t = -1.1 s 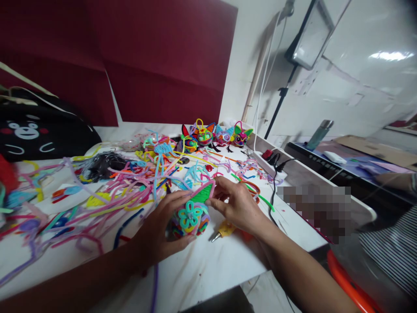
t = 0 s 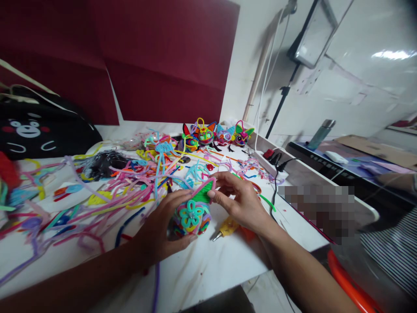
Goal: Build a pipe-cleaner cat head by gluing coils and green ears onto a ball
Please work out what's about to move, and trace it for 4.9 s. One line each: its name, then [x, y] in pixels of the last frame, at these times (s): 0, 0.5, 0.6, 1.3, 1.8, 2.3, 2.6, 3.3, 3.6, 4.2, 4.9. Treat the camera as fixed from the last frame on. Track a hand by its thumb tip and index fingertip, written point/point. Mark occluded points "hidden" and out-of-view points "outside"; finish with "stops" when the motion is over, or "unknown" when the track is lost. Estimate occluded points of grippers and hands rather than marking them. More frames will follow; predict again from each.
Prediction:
right hand: [208, 193]/[208, 182] [213, 186]/[208, 177] stops

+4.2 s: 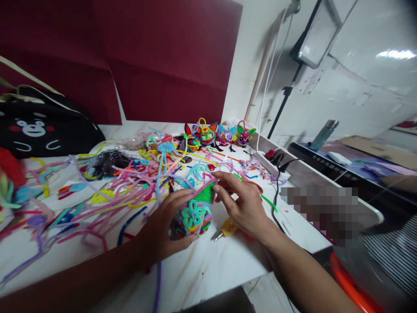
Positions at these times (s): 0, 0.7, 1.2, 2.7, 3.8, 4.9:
left hand: [192, 230]/[195, 199] [192, 229]/[194, 199] [193, 229]/[194, 199] [192, 229]/[194, 196] [192, 229]/[196, 199] [188, 234]/[187, 191]

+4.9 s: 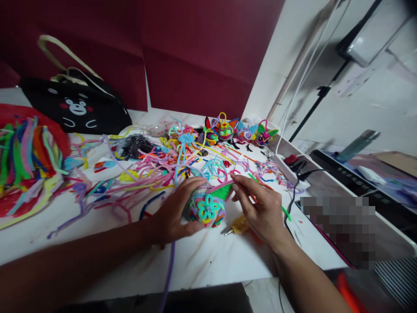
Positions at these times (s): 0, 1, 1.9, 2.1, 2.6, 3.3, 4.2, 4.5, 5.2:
multicolored pipe-cleaner ball: [207, 208] [210, 210] [225, 205] [225, 205] [222, 205] stops
green pipe-cleaner ear: [222, 190] [224, 190] [236, 187] stops
green pipe-cleaner ear: hidden hidden hidden [202, 192] [200, 189] [194, 186] [192, 191] [192, 191] [188, 201]
left hand: [203, 223]/[206, 184] [201, 223]/[210, 186] [217, 224]/[221, 184] [211, 229]/[216, 180] [199, 210]/[204, 178] [194, 193]/[201, 178] [189, 195]/[199, 183] [187, 195]/[199, 183] [197, 203]/[206, 182]
right hand: [236, 188]/[228, 179] [236, 184]/[229, 176] [247, 181]/[239, 173] [247, 181]/[239, 173] [247, 183]/[241, 174] [246, 183]/[241, 174] [250, 183]/[243, 171] [250, 182]/[243, 171] [247, 184]/[244, 172]

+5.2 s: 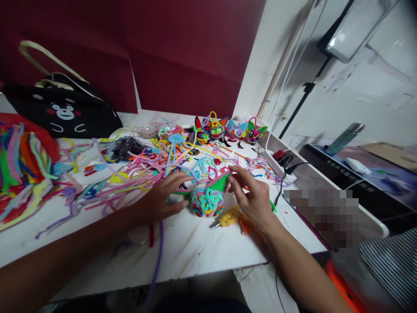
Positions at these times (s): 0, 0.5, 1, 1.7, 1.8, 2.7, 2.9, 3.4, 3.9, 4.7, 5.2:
yellow hot glue gun: [231, 217] [231, 217] [231, 217] [231, 217] [231, 217] [237, 214] [237, 214] [241, 214] [276, 208] [318, 174] [276, 177]
left hand: [184, 201]/[193, 180] [200, 219]/[208, 182] [200, 218]/[208, 187] [199, 217]/[208, 187] [199, 217]/[208, 187] [199, 214]/[207, 186] [199, 215]/[207, 186] [198, 217]/[206, 187] [199, 214]/[208, 187] [200, 216]/[209, 191] [202, 217]/[212, 192]
right hand: [231, 180]/[227, 169] [230, 182]/[227, 171] [230, 183]/[226, 172] [234, 181]/[229, 168] [235, 179]/[229, 168] [253, 230]/[253, 221] [254, 228]/[252, 225] [261, 223]/[256, 220] [290, 226]/[277, 215] [312, 199]/[301, 180] [275, 197]/[283, 177]

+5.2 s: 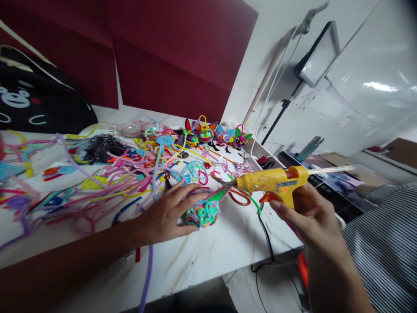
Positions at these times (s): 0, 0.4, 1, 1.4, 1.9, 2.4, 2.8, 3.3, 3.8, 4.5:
yellow hot glue gun: [274, 182] [276, 185] [263, 189] [254, 189] [239, 185] [233, 184] [230, 180] [223, 184] [222, 183] [225, 184]
left hand: [195, 223]/[208, 197] [196, 223]/[207, 194] [197, 219]/[207, 187] [198, 219]/[205, 187] [199, 218]/[204, 186] [198, 218]/[199, 183] [198, 218]/[195, 181] stops
right hand: [270, 201]/[276, 182] [271, 205]/[277, 188] [265, 209]/[273, 194] [258, 206]/[267, 200] [250, 204]/[253, 192] [249, 204]/[250, 187] [246, 201]/[245, 184] [237, 202]/[234, 184] [237, 201]/[234, 185] [242, 201]/[237, 183]

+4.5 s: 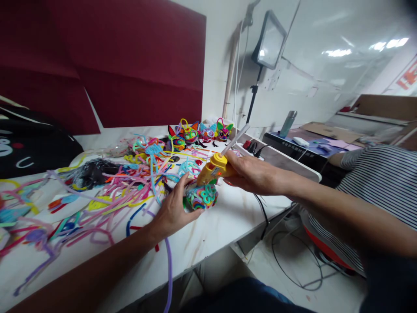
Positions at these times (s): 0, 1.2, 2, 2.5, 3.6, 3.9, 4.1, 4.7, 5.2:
yellow hot glue gun: [212, 170] [206, 173] [214, 170] [218, 168] [206, 172] [203, 174] [204, 173] [212, 169] [215, 167]
right hand: [228, 179]/[221, 166] [222, 180]/[214, 168] [229, 179]/[222, 167] [232, 177]/[228, 168] [222, 179]/[215, 168] [221, 180]/[212, 170] [221, 179]/[213, 169] [227, 178]/[220, 166] [230, 176]/[223, 165]

